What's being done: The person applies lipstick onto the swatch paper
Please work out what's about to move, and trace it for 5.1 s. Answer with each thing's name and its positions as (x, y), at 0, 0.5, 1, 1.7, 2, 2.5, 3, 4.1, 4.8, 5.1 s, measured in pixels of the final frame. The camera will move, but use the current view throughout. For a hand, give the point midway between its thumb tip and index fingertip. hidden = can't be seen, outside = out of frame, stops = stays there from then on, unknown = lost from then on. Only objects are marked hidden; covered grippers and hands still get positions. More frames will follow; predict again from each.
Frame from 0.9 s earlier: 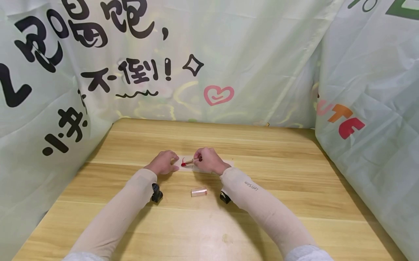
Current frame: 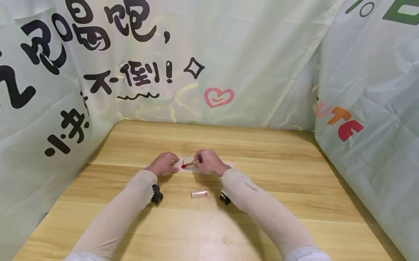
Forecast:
red lipstick in silver tube: (191, 164) (191, 163) (192, 162) (196, 159) (199, 158) (204, 159) (208, 158) (213, 157) stops
left hand: (182, 165) (182, 166) (182, 166) (182, 165) (183, 163) (188, 162) (194, 162) (203, 167) stops
right hand: (197, 163) (197, 162) (198, 161) (203, 158) (208, 158) (213, 157) (217, 157) (222, 157) stops

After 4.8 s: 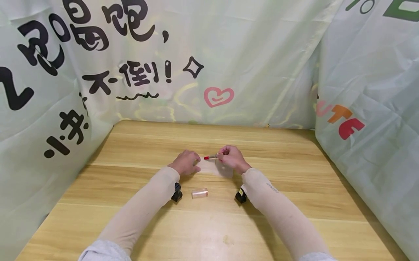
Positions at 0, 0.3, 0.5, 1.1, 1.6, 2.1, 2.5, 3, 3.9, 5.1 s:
right hand: (221, 156) (221, 156) (221, 156) (221, 157) (220, 157) (221, 158) (222, 159) (223, 161) stops

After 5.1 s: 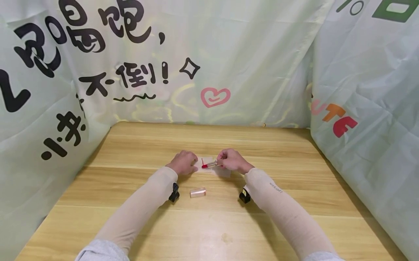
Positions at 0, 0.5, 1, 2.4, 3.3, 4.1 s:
red lipstick in silver tube: (211, 165) (212, 163) (215, 159) (230, 155) stops
left hand: (201, 166) (200, 166) (199, 166) (211, 163) (220, 170) (219, 167)
right hand: (220, 163) (222, 161) (225, 158) (240, 155) (241, 158) (238, 159)

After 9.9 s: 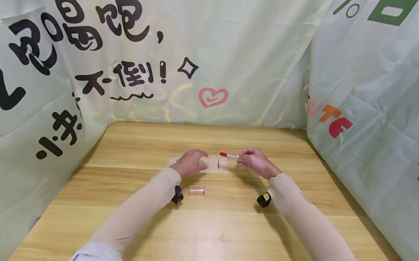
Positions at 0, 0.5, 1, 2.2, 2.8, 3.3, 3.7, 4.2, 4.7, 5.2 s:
red lipstick in silver tube: (232, 157) (229, 155) (224, 154) (214, 155) stops
left hand: (212, 162) (217, 165) (222, 159) (219, 153) (219, 152) (217, 153) (216, 151) (218, 149) (216, 151) (214, 152)
right hand: (242, 157) (240, 157) (236, 158) (227, 158) (225, 157) (224, 157) (224, 156) (226, 155) (224, 156) (222, 157)

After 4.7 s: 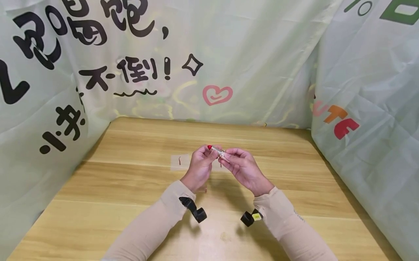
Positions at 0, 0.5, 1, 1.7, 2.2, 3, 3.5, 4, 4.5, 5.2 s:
red lipstick in silver tube: (219, 153) (218, 153) (219, 153) (223, 151) (229, 153) (231, 165) (230, 168) (229, 168) (230, 167) (231, 163)
pink lipstick cap: (202, 191) (202, 191) (202, 191) (202, 191) (202, 191) (202, 191) (202, 191) (203, 190) (202, 189) (204, 177)
left hand: (220, 150) (217, 151) (218, 149) (218, 144) (216, 150) (213, 176) (210, 186) (208, 189) (207, 189) (211, 179)
right hand: (228, 155) (226, 156) (227, 155) (233, 154) (239, 156) (241, 167) (239, 171) (238, 171) (238, 169) (240, 165)

